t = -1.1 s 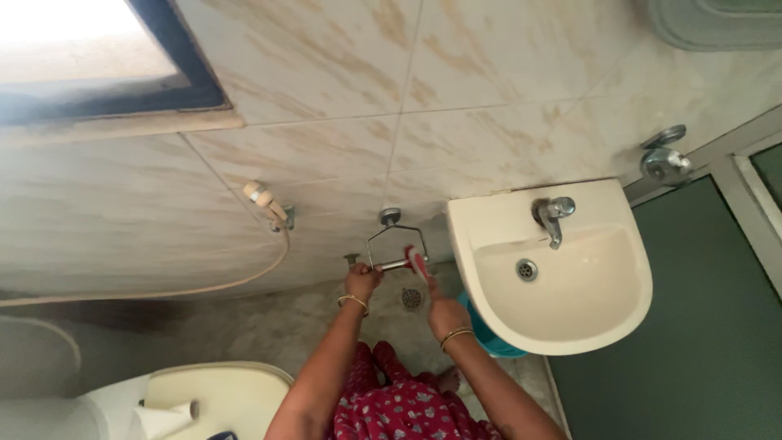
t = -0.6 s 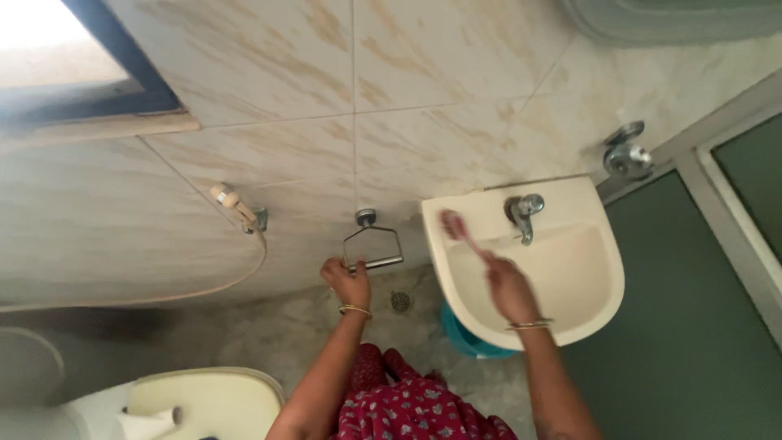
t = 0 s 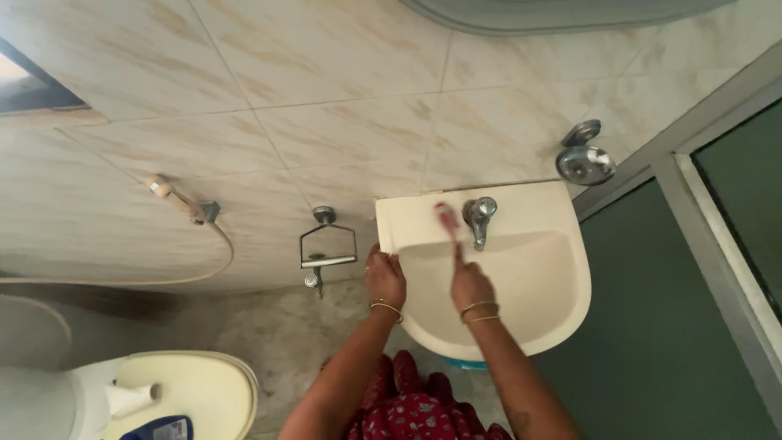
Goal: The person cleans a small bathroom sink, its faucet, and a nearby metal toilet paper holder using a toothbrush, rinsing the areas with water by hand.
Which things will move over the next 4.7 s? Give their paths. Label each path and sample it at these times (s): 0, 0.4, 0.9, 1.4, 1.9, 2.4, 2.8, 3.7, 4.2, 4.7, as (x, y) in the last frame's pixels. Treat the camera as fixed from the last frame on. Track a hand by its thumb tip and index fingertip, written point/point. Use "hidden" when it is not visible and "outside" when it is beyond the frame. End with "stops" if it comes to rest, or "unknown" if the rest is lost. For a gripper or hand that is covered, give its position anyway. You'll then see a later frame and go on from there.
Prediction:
red toothbrush: (452, 232) (462, 236) (483, 251) (476, 245) (474, 257) (473, 232) (475, 234) (478, 229) (504, 307) (492, 309)
left hand: (395, 258)/(387, 256) (401, 258)/(391, 257) (409, 271)/(401, 269) (413, 278)/(412, 272) (423, 275)/(423, 273) (421, 276)/(424, 269) (421, 278)/(423, 275) (423, 278)/(424, 274) (426, 276)/(420, 276) (415, 312)/(403, 284)
right hand: (460, 275)/(460, 244) (476, 271)/(472, 243) (503, 286)/(502, 264) (473, 276)/(479, 259) (473, 288)/(478, 269) (471, 273)/(477, 251) (470, 272)/(479, 250) (485, 276)/(488, 247) (511, 330)/(505, 314) (496, 319)/(500, 325)

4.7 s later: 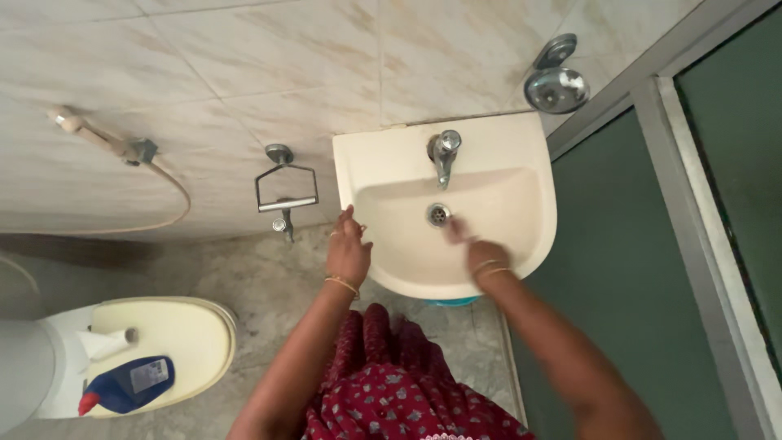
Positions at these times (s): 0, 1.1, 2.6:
red toothbrush: (463, 236) (439, 190) (489, 189)
right hand: (467, 245)/(473, 252) (475, 214)/(471, 201) (510, 200)/(510, 192)

